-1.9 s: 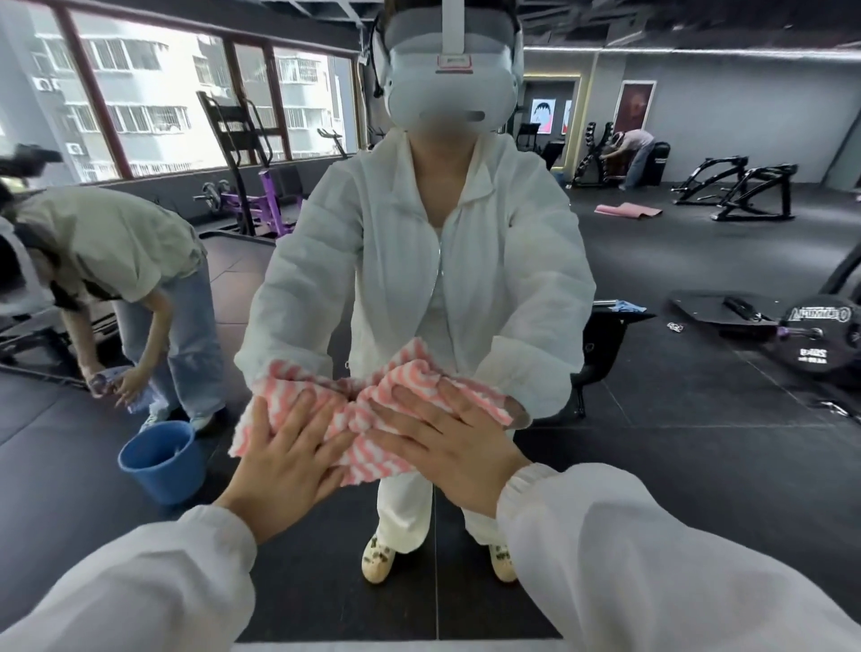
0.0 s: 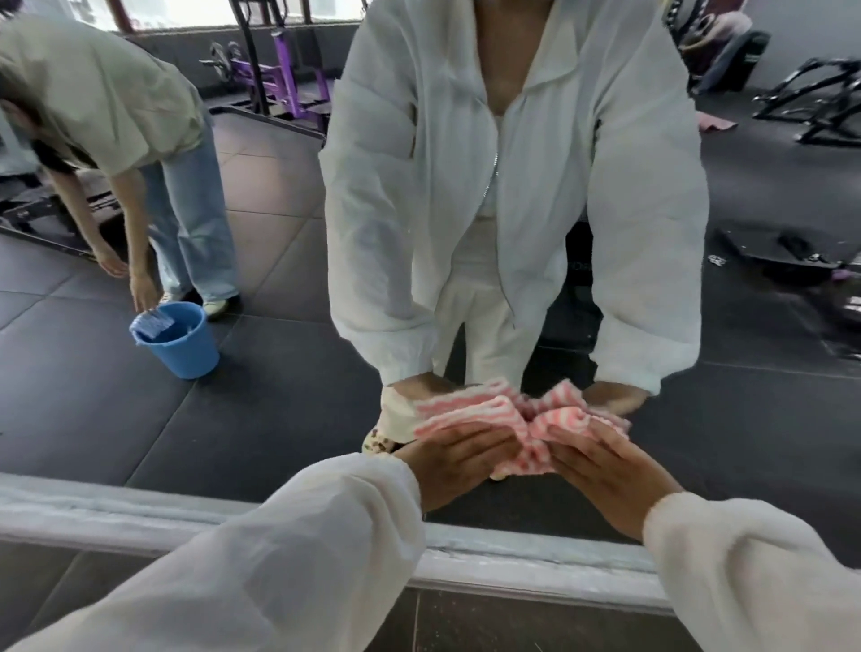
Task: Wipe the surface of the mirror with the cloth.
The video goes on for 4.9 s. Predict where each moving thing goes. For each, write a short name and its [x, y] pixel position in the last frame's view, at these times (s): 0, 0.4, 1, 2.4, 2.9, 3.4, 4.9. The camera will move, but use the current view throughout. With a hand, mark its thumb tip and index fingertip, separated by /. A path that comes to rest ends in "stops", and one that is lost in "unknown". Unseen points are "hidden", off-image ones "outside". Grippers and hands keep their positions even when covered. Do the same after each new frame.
pink and white striped cloth: [522, 437] [475, 458] [341, 470] [365, 504] [352, 528] [362, 530] [448, 549]
left hand: [445, 465]/[492, 443] [410, 491]/[458, 481] [283, 499]/[330, 464] [313, 505]/[314, 496] [314, 525]/[318, 511] [335, 520]/[340, 512] [420, 539]/[427, 531]
right hand: [592, 479]/[539, 445] [548, 489]/[491, 465] [396, 503]/[362, 469] unknown

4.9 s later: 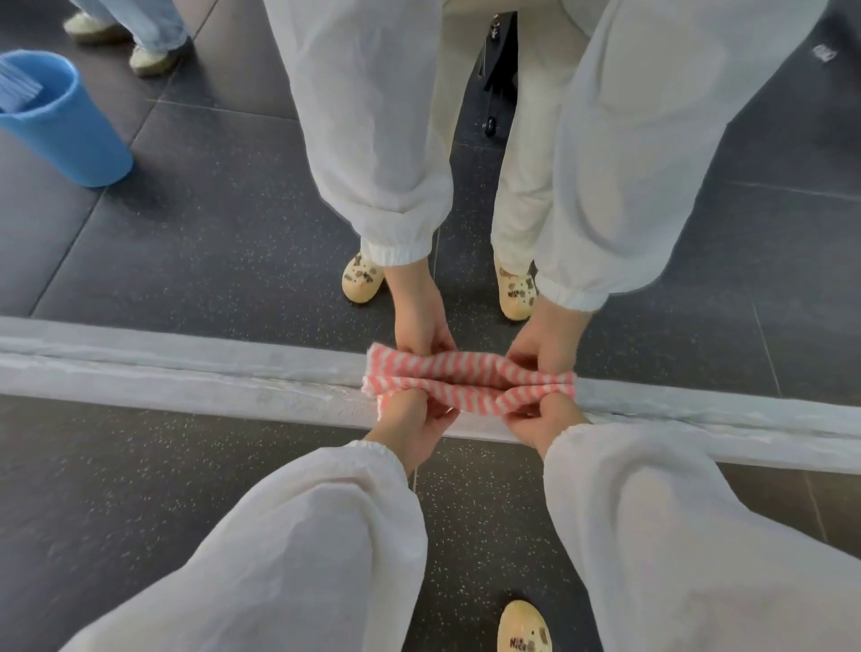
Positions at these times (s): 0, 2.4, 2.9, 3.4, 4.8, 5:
pink and white striped cloth: [471, 397] hidden [346, 381] [538, 387] hidden hidden

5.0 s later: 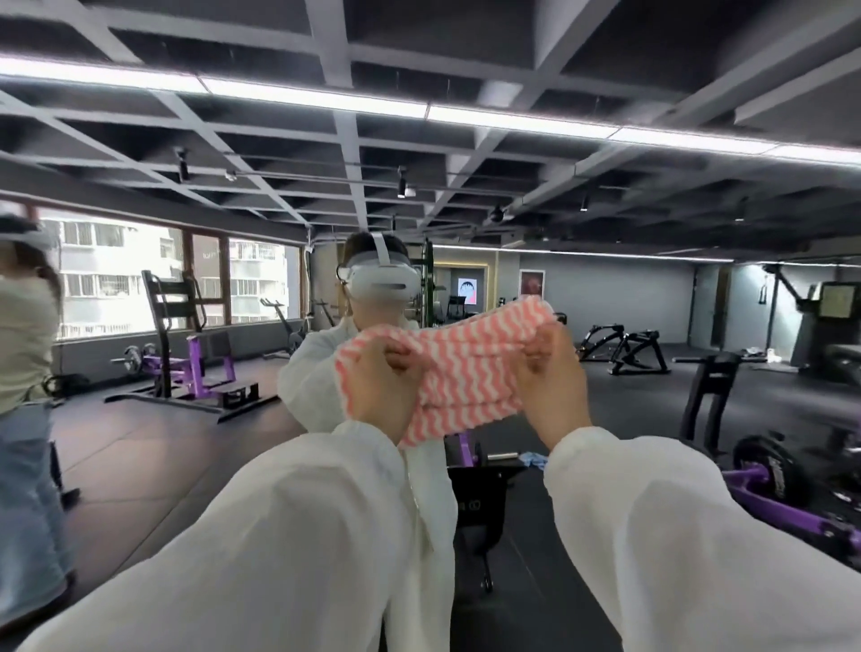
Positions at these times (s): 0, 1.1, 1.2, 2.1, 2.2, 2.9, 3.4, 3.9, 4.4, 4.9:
pink and white striped cloth: [455, 372] [449, 335] [449, 301] [323, 75] [314, 49] [289, 28] [294, 173] [295, 210] [292, 68] [325, 17]
left hand: [420, 356]/[409, 353] [441, 368]/[449, 312] [441, 336]/[449, 280] [319, 106]/[318, 16] [303, 75]/outside [281, 12]/outside [299, 170]/[298, 112] [297, 213]/[292, 158] [306, 80]/outside [335, 14]/outside
right hand: [512, 348]/[527, 333] [500, 378]/[483, 314] [495, 349]/[486, 263] [350, 73]/[346, 5] [342, 47]/outside [306, 65]/outside [318, 199]/[305, 113] [326, 214]/[307, 136] [319, 88]/outside [351, 44]/outside

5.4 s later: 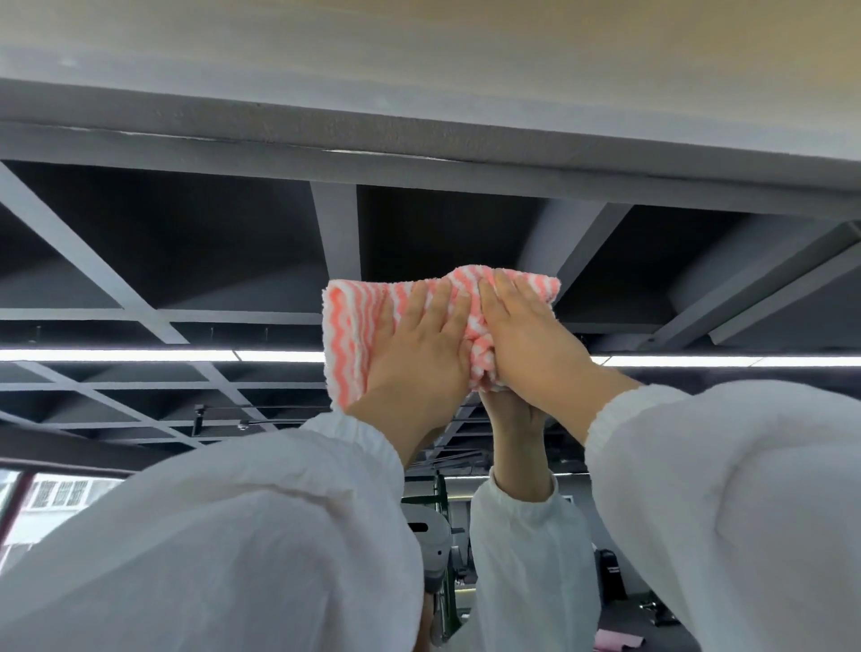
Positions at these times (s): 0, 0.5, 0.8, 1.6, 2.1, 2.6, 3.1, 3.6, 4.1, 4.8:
pink and white striped cloth: [451, 329] [576, 350] [536, 324] [376, 207] [410, 194] [650, 219] [743, 235] [608, 255] [412, 333] [375, 461]
left hand: [470, 344]/[462, 277] [594, 349]/[592, 298] [548, 328]/[551, 280] [358, 208]/[347, 192] [442, 208]/[400, 181] [687, 235]/[653, 196] [761, 249]/[748, 218] [616, 267]/[609, 224] [404, 350]/[401, 302] [431, 469]/[377, 420]
right hand: [461, 355]/[479, 271] [603, 402]/[595, 333] [562, 350]/[553, 292] [407, 215]/[394, 178] [432, 212]/[437, 170] [675, 240]/[677, 195] [777, 260]/[782, 217] [619, 275]/[624, 229] [420, 373]/[418, 304] [460, 446]/[418, 372]

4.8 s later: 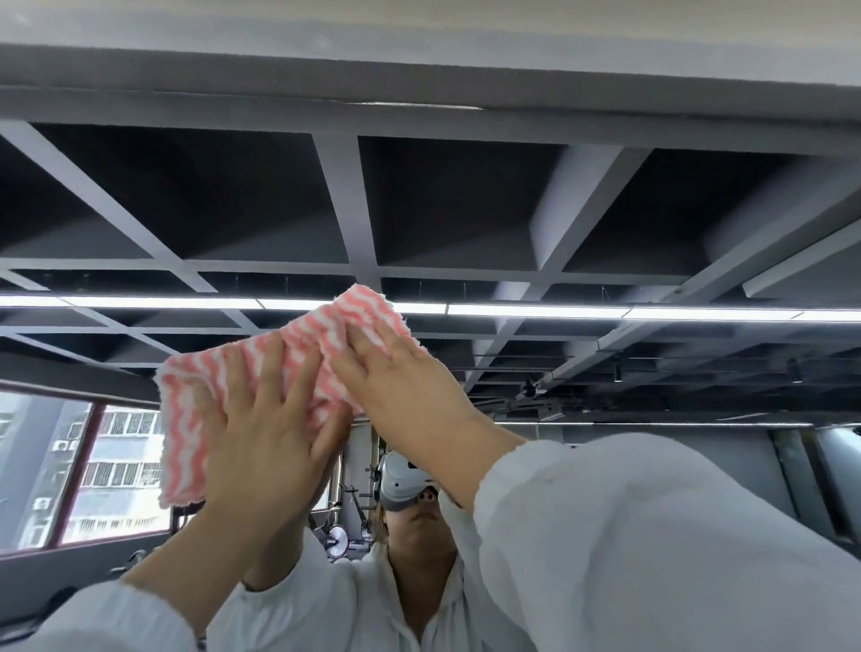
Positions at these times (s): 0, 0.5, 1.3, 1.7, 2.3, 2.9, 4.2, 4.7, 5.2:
pink and white striped cloth: [289, 390] [559, 375] [502, 475] outside [700, 651] outside outside outside outside
left hand: [340, 399]/[305, 357] [623, 410]/[585, 346] [503, 508]/[504, 441] outside/[354, 610] outside/[715, 626] outside outside outside outside
right hand: [369, 380]/[328, 314] [630, 437]/[615, 367] [559, 526]/[528, 453] outside/[374, 649] outside outside outside outside outside

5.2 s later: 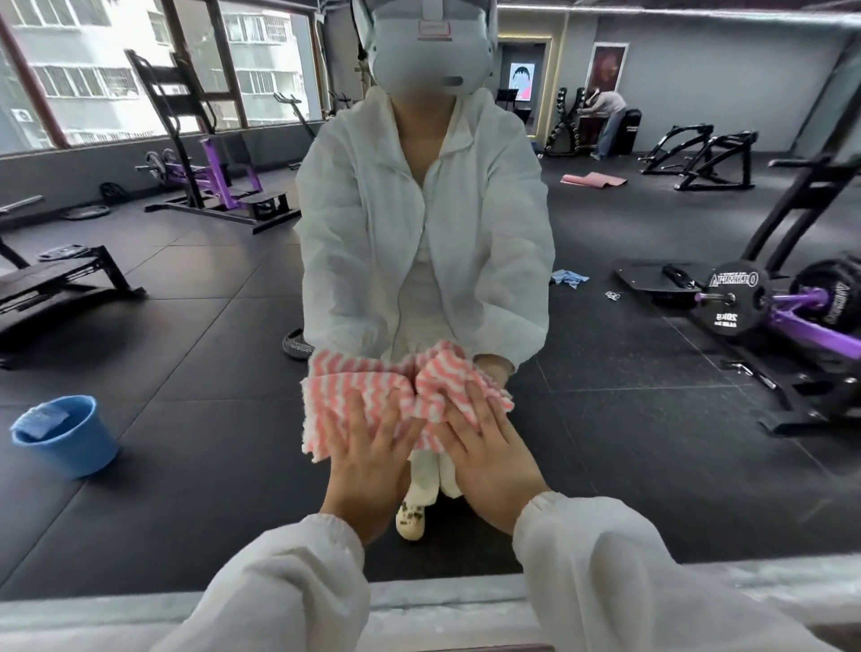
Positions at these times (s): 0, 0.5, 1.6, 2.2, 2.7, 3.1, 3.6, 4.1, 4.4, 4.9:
pink and white striped cloth: [406, 403] [603, 422] [430, 458] [480, 456] [501, 533] [526, 483] [504, 575] [500, 574] [502, 517] [470, 587]
left hand: [394, 471]/[410, 408] [591, 469]/[617, 418] [437, 489]/[429, 456] [468, 495]/[469, 458] [487, 575]/[485, 539] [518, 525]/[524, 492] [495, 620]/[508, 587] [490, 622]/[483, 592] [499, 550]/[502, 519] [463, 635]/[466, 595]
right hand: [448, 451]/[437, 402] [654, 491]/[639, 431] [442, 480]/[437, 463] [487, 482]/[495, 445] [510, 566]/[512, 533] [525, 515]/[533, 478] [515, 610]/[522, 598] [507, 611]/[514, 577] [508, 552]/[522, 515] [490, 644]/[485, 601]

